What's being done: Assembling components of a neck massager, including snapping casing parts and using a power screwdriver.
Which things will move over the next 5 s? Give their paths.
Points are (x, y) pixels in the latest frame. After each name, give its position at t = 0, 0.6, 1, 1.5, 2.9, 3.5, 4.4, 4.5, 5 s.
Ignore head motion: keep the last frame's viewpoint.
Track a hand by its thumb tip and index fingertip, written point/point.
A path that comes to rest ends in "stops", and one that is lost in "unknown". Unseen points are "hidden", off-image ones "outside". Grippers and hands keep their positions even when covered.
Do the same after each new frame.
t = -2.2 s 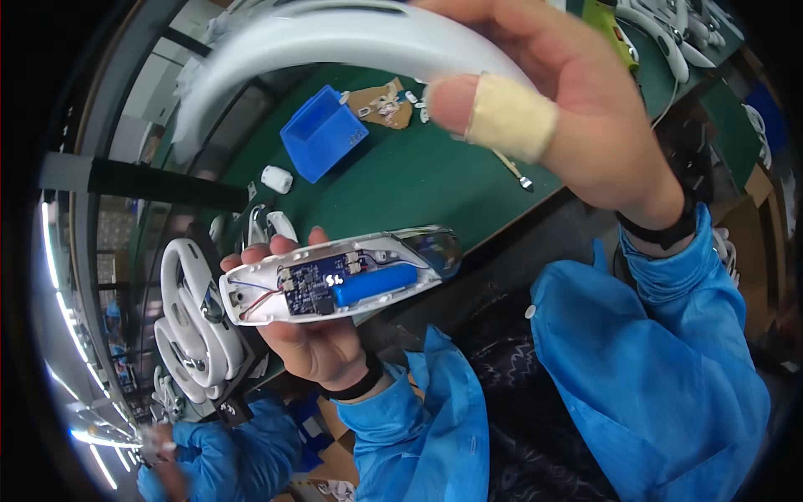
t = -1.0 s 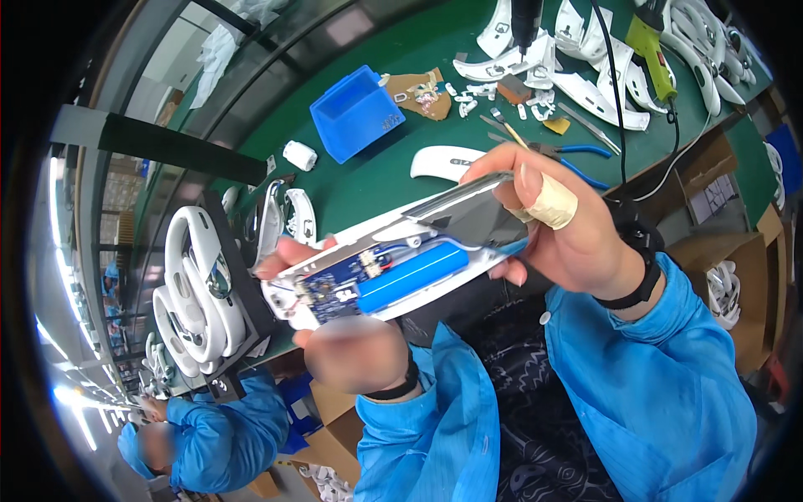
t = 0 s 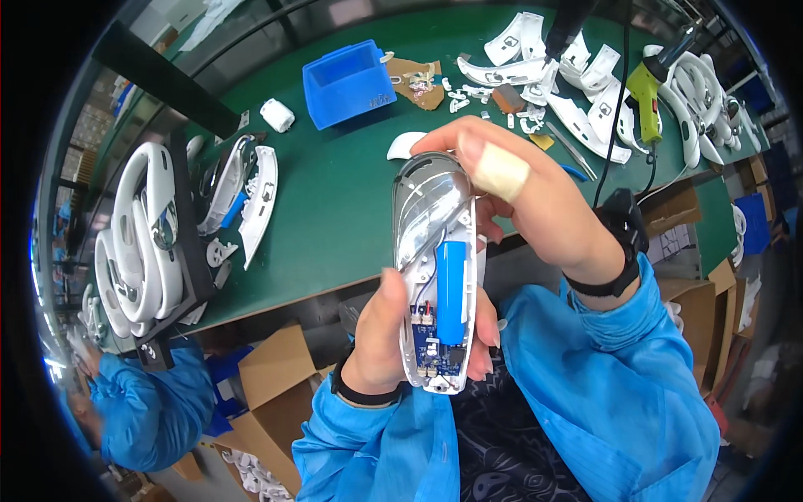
white U-shaped neck massager with chrome tip: (437, 274) (445, 274) (458, 276) (488, 282) (457, 279) (440, 272) (404, 259) (399, 259) (381, 243)
left hand: (361, 265)/(478, 251) (375, 241)/(477, 236) (374, 243)/(490, 225) (386, 257)/(539, 241) (365, 256)/(502, 240) (355, 242)/(489, 225) (321, 218)/(449, 182) (319, 218)/(450, 180) (404, 260)/(430, 180)
right hand: (454, 157)/(419, 164) (466, 225)/(430, 152) (477, 226)/(434, 149) (515, 235)/(460, 149) (477, 255)/(442, 152) (464, 259)/(430, 168) (489, 196)/(463, 158) (486, 202)/(463, 161) (480, 204)/(470, 173)

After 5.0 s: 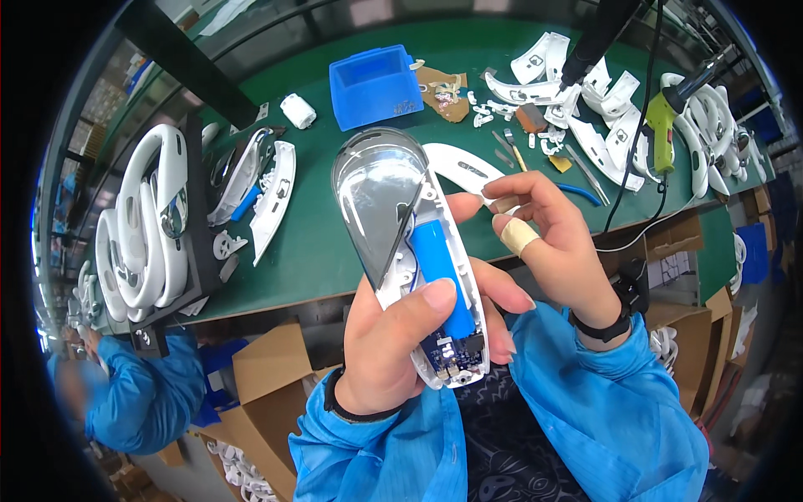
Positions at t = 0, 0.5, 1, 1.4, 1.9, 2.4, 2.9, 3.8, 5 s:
white U-shaped neck massager with chrome tip: (414, 257) (376, 255) (371, 243) (329, 244) (383, 255) (387, 265) (392, 258) (357, 249) (327, 237)
curved white casing cover: (467, 167) (472, 167) (470, 162) (515, 130) (576, 208) (587, 173) (599, 192) (573, 216) (521, 248)
left hand: (445, 279)/(462, 197) (377, 250)/(409, 172) (353, 242)/(397, 165) (298, 232)/(333, 169) (322, 216)/(404, 170) (394, 255)/(401, 191) (414, 253)/(398, 189) (386, 242)/(364, 173) (378, 236)/(341, 164)
right hand: (502, 223)/(494, 191) (503, 211)/(508, 180) (501, 205)/(511, 176) (567, 201)/(530, 160) (548, 275)/(518, 158) (525, 244)/(514, 136) (519, 272)/(517, 146) (535, 273)/(520, 159) (624, 313)/(554, 243)

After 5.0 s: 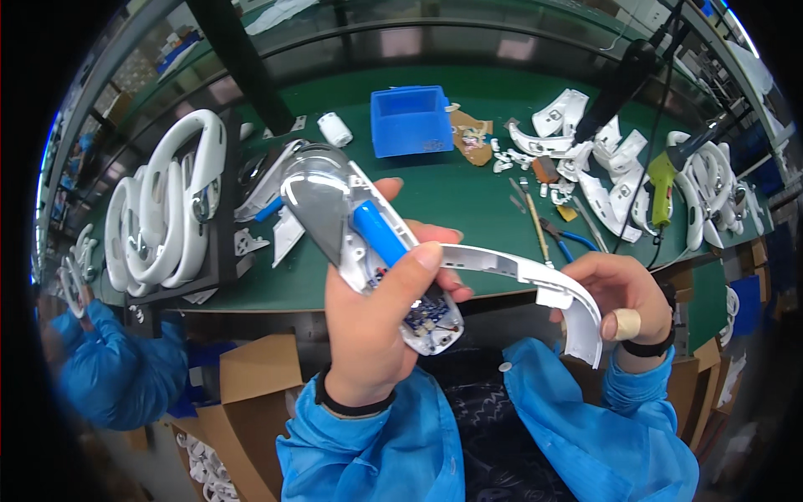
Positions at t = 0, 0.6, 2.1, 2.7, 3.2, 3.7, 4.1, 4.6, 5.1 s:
white U-shaped neck massager with chrome tip: (374, 245) (380, 236) (418, 219) (398, 225) (400, 237) (412, 234) (398, 228) stops
curved white casing cover: (533, 276) (540, 262) (476, 207) (438, 219) (435, 223) (449, 220) stops
left hand: (425, 249)/(391, 186) (375, 234)/(399, 175) (355, 174)/(425, 142) (341, 181)/(424, 144) (354, 181)/(414, 161) (366, 207)/(437, 166) (402, 225)/(440, 176) (407, 239)/(456, 185) (389, 254)/(473, 199)
right hand: (614, 336)/(557, 278) (592, 342)/(554, 279) (488, 307)/(521, 242) (477, 299)/(509, 244) (480, 291)/(490, 236) (520, 237)/(471, 232) (515, 246)/(459, 238) (521, 253)/(459, 234) (518, 256)/(461, 243)

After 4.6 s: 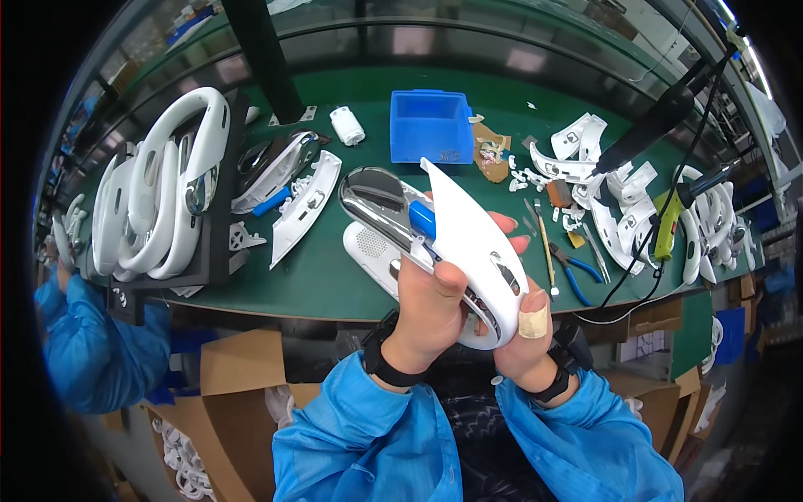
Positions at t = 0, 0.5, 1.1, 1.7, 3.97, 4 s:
white U-shaped neck massager with chrome tip: (420, 248) (422, 253) (414, 263) (418, 272) (410, 279) (408, 277)
curved white casing cover: (477, 245) (472, 246) (463, 259) (469, 259) (460, 261) (458, 260)
left hand: (442, 271)/(482, 206) (422, 286)/(498, 223) (437, 303)/(489, 217) (456, 297)/(470, 218) (451, 324)/(509, 236) (447, 326)/(509, 232)
right hand: (545, 288)/(476, 256) (540, 290)/(477, 265) (548, 308)/(493, 304) (549, 316)/(487, 301) (482, 343)/(514, 270) (481, 344)/(512, 269)

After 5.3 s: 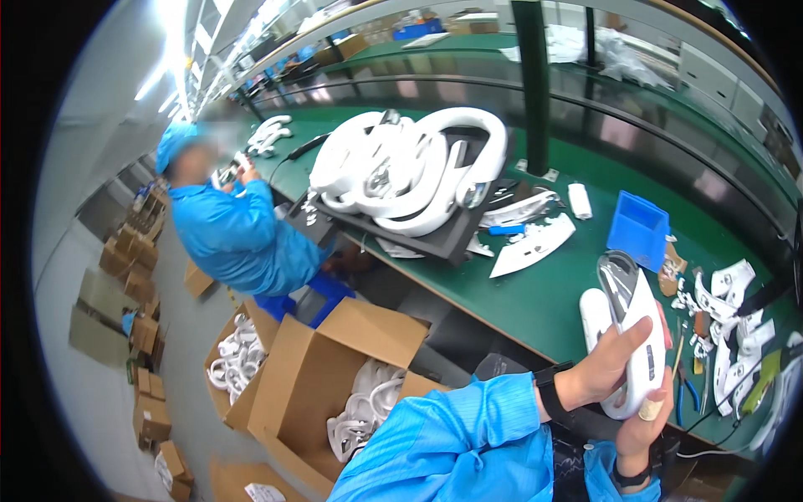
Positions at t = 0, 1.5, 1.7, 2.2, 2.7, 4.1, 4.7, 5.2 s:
white U-shaped neck massager with chrome tip: (624, 329) (624, 349) (623, 345) (622, 343) (616, 350) (653, 348) (650, 351) (672, 352)
curved white casing cover: (645, 339) (611, 362) (611, 358) (611, 361) (609, 362) (668, 366) (662, 370) (700, 368)
left hand: (644, 319)/(659, 319) (632, 338)/(628, 287) (632, 330)/(631, 287) (633, 343)/(626, 294) (632, 337)/(624, 288) (676, 301)/(679, 290) (673, 313)/(671, 290) (596, 221)/(621, 210)
right hand: (666, 391)/(642, 379) (589, 404)/(613, 408) (589, 405)/(614, 405) (593, 399)/(612, 398) (589, 404)/(608, 399) (674, 395)/(665, 367) (649, 406)/(675, 369) (689, 404)/(707, 357)

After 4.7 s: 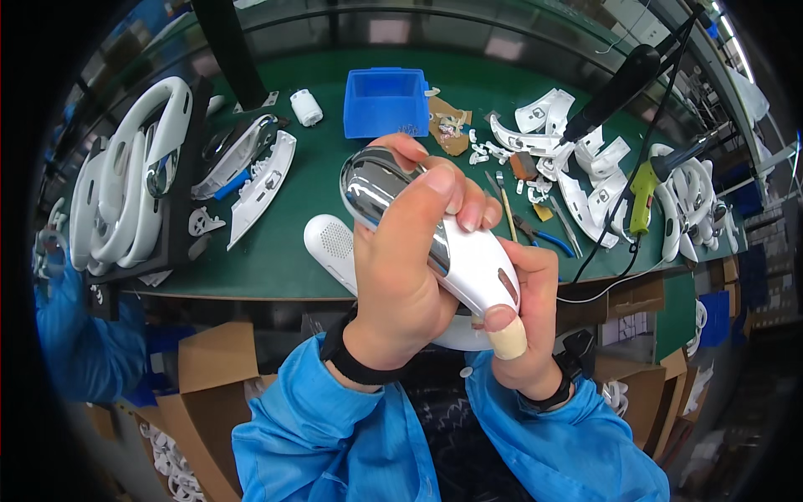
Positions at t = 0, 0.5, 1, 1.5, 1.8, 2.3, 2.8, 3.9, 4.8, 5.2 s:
white U-shaped neck massager with chrome tip: (437, 245) (478, 229) (370, 272) (377, 294) (387, 297) (396, 298) (412, 286) (384, 284) (368, 283) (350, 288)
curved white casing cover: (474, 261) (542, 230) (446, 269) (448, 297) (456, 299) (461, 301) (468, 298) (444, 284) (420, 278) (415, 272)
left hand: (434, 177)/(420, 145) (173, 131)/(290, 84) (249, 381)/(369, 209) (292, 341)/(342, 201) (310, 319)/(346, 199) (278, 291)/(344, 166) (326, 279)/(398, 189) (230, 245)/(350, 184) (218, 237)/(318, 183) (184, 256)/(286, 186)
right hand: (488, 314)/(503, 243) (553, 289)/(546, 208) (460, 313)/(441, 242) (437, 342)/(449, 274) (438, 349)/(454, 279) (447, 349)/(457, 284) (464, 339)/(467, 283) (445, 334)/(459, 260) (424, 329)/(474, 277) (425, 324)/(474, 284)

